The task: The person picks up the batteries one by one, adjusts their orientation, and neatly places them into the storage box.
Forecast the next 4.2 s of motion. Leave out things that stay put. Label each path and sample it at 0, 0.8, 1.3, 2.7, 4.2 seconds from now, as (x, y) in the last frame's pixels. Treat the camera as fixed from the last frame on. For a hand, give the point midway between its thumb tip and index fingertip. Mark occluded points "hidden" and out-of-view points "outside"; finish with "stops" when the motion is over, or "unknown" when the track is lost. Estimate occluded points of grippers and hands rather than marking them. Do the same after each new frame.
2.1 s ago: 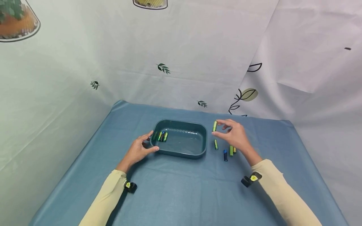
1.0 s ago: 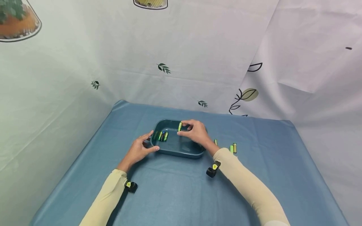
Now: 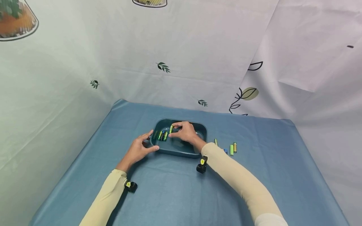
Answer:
right hand: (167, 131) (165, 136) (164, 137) (222, 135) (235, 148)

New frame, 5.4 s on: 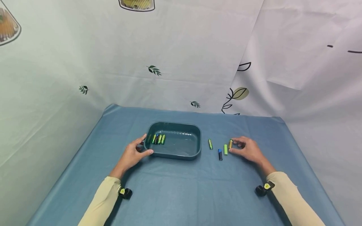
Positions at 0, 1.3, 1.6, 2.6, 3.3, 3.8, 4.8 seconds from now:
orange-yellow battery: (231, 144) (206, 127) (195, 124) (175, 129) (169, 131) (167, 134) (166, 140)
right hand: (229, 146) (203, 128) (193, 126) (171, 130) (165, 133) (163, 135) (161, 140)

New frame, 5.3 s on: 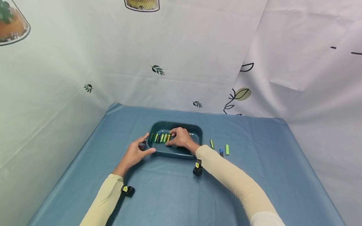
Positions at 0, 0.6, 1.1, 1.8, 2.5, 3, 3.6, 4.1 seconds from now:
solid lime green battery: (227, 149) (227, 149) (227, 149) (227, 149) (227, 149) (227, 150) (228, 147) (225, 138)
right hand: (164, 139) (175, 131) (212, 132) (227, 146) (225, 150) (225, 151) (226, 149) (224, 140)

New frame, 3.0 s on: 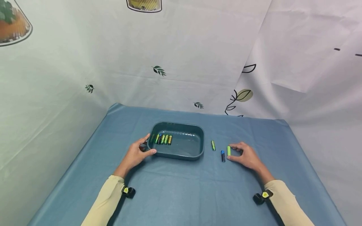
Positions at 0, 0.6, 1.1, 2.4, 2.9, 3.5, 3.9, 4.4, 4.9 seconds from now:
solid lime green battery: (229, 151) (229, 149) (227, 140) (195, 125) (184, 125) (179, 127) (177, 128) (174, 133) (173, 135)
right hand: (227, 153) (227, 151) (225, 142) (192, 127) (181, 127) (175, 129) (174, 129) (171, 134) (169, 137)

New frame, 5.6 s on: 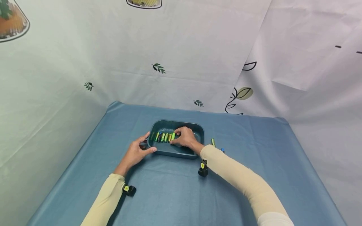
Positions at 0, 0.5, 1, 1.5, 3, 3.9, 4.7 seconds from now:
blue and black battery: (223, 151) (223, 151) (223, 151) (223, 151) (223, 154) (225, 151) (227, 141)
right hand: (168, 139) (168, 139) (169, 137) (197, 133) (221, 155) (223, 154) (226, 143)

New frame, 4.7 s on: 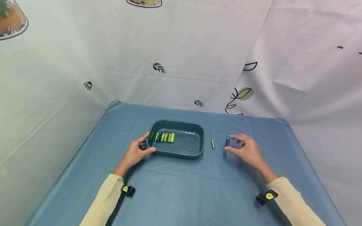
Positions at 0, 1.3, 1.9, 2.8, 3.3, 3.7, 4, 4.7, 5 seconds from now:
blue and black battery: (227, 141) (200, 126) (185, 126) (179, 129) (178, 133) (177, 136) stops
right hand: (226, 143) (196, 129) (182, 128) (176, 130) (173, 135) (173, 137) stops

